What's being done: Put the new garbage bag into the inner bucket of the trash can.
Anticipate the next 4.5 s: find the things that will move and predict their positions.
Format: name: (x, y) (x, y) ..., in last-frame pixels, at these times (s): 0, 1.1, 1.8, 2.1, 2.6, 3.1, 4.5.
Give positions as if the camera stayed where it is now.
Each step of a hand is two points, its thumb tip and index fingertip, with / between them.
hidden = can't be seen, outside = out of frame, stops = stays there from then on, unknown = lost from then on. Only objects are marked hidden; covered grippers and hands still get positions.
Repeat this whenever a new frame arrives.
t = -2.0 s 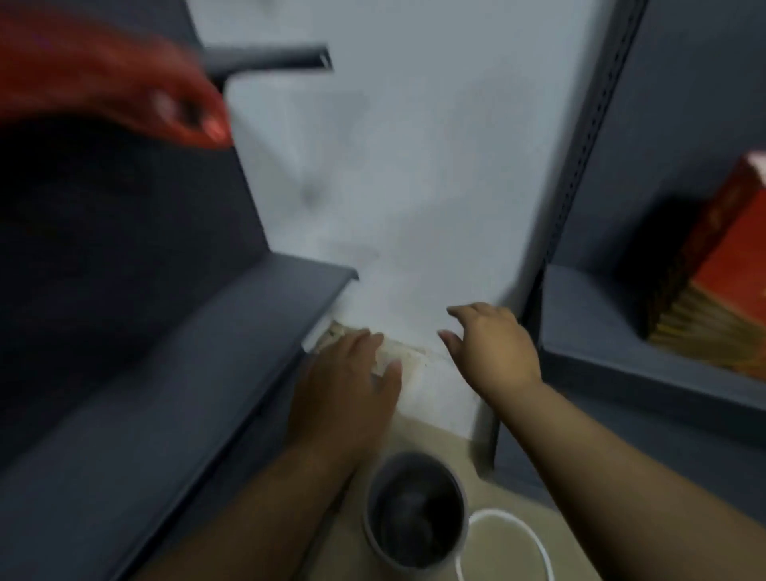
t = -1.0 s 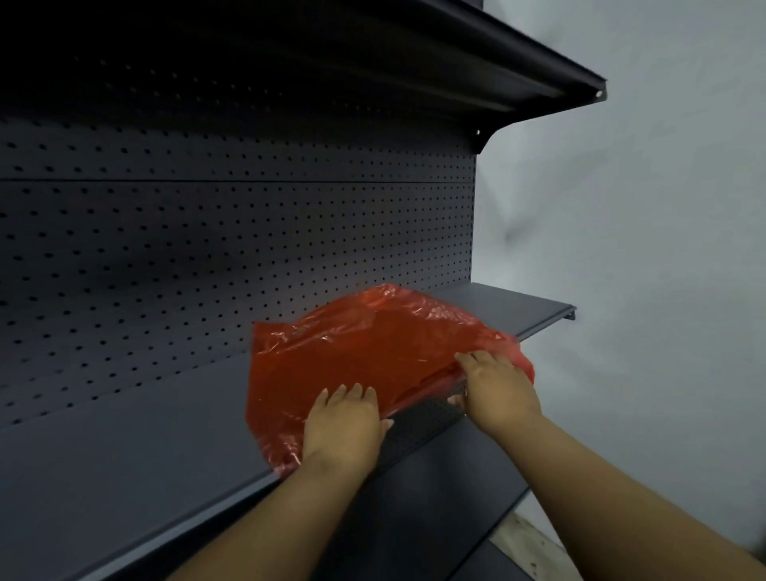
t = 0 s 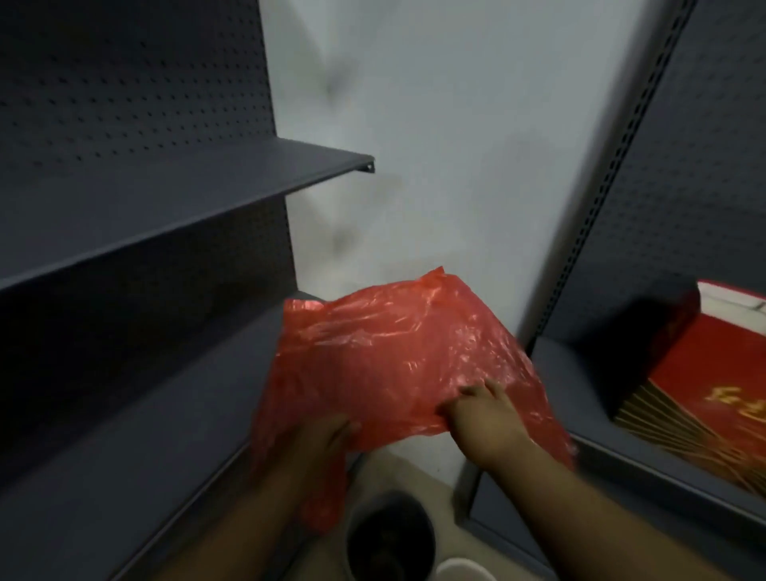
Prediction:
red plastic garbage bag: (395, 359) (413, 530) (410, 528) (405, 522) (379, 536) (381, 546) (380, 539)
left hand: (367, 427)/(370, 435) (385, 529)/(381, 547) (376, 519)/(377, 535) (372, 519)/(369, 531) (363, 520)/(358, 536) (375, 530)/(380, 527) (368, 482)/(371, 479)
right hand: (454, 412)/(434, 408) (433, 539)/(427, 533) (437, 536)/(459, 511) (426, 532)/(442, 504) (383, 555)/(398, 539) (386, 525)/(387, 513) (384, 562)/(386, 560)

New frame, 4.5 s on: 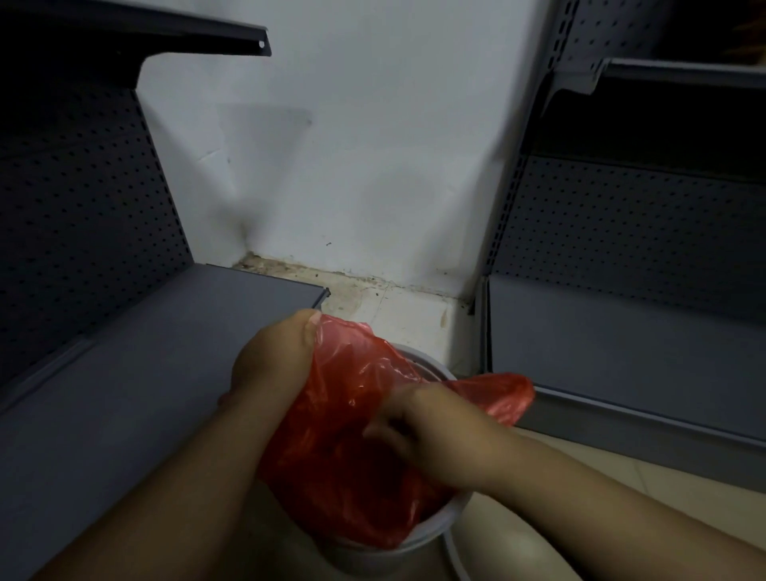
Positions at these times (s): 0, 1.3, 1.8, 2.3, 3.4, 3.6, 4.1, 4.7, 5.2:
red plastic garbage bag: (353, 431) (369, 400) (367, 404) (368, 420) (369, 423) (359, 428) (353, 441) (358, 450) (363, 446)
left hand: (309, 303)/(315, 312) (347, 368)/(318, 340) (340, 402)/(315, 344) (320, 421)/(297, 377) (331, 494)/(344, 474) (320, 517)/(323, 505) (292, 550)/(300, 545) (293, 396)/(263, 375) (241, 389)/(266, 393)
right hand: (376, 441)/(378, 444) (406, 381)/(410, 337) (415, 375)/(411, 336) (426, 375)/(421, 359) (430, 471)/(416, 431) (433, 468)/(414, 430) (423, 495)/(414, 442) (417, 393)/(435, 366) (470, 366)/(439, 397)

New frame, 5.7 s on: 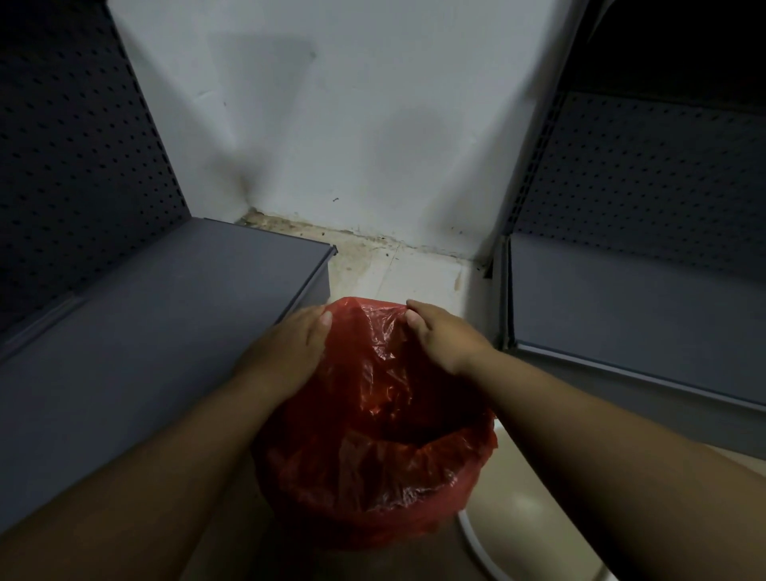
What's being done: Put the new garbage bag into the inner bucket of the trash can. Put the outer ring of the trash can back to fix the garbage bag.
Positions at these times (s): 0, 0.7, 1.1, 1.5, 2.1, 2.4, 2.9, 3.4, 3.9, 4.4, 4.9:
white plastic trash can ring: (539, 509) (539, 509) (539, 509) (537, 527) (571, 528) (631, 547) (585, 534) (381, 388) (370, 393) (384, 395) (383, 398)
left hand: (325, 311)/(329, 302) (399, 307)/(380, 282) (412, 327)/(379, 299) (408, 328)/(377, 294) (384, 326)/(351, 289) (345, 319)/(319, 290) (310, 330)/(298, 302) (242, 295)/(264, 287) (272, 302)/(302, 330) (289, 314)/(307, 331) (308, 338)/(299, 312)
right hand: (405, 308)/(406, 297) (537, 416)/(536, 395) (530, 442)/(523, 405) (524, 429)/(520, 419) (540, 406)/(527, 401) (563, 395)/(543, 388) (535, 363)/(515, 358) (469, 330)/(481, 335) (468, 332)/(475, 350) (461, 327)/(469, 337) (438, 318)/(437, 302)

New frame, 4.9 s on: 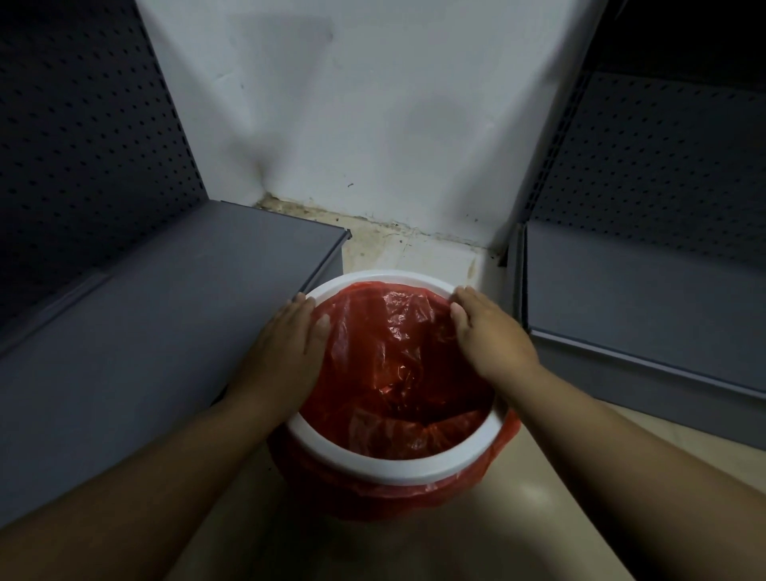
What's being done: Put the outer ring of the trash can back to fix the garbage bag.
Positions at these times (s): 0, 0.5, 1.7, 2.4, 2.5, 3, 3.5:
white plastic trash can ring: (395, 376) (386, 392) (396, 377) (394, 382) (394, 382) (394, 378) (398, 366)
left hand: (323, 314)/(314, 290) (315, 329)/(304, 304) (356, 294)/(345, 275) (369, 342)/(364, 304) (361, 333)/(357, 298) (331, 315)/(320, 290) (336, 301)/(324, 279)
right hand: (451, 299)/(451, 285) (445, 313)/(439, 309) (409, 295)/(415, 275) (405, 351)/(408, 308) (412, 340)/(419, 300) (436, 317)/(450, 286) (438, 304)/(450, 276)

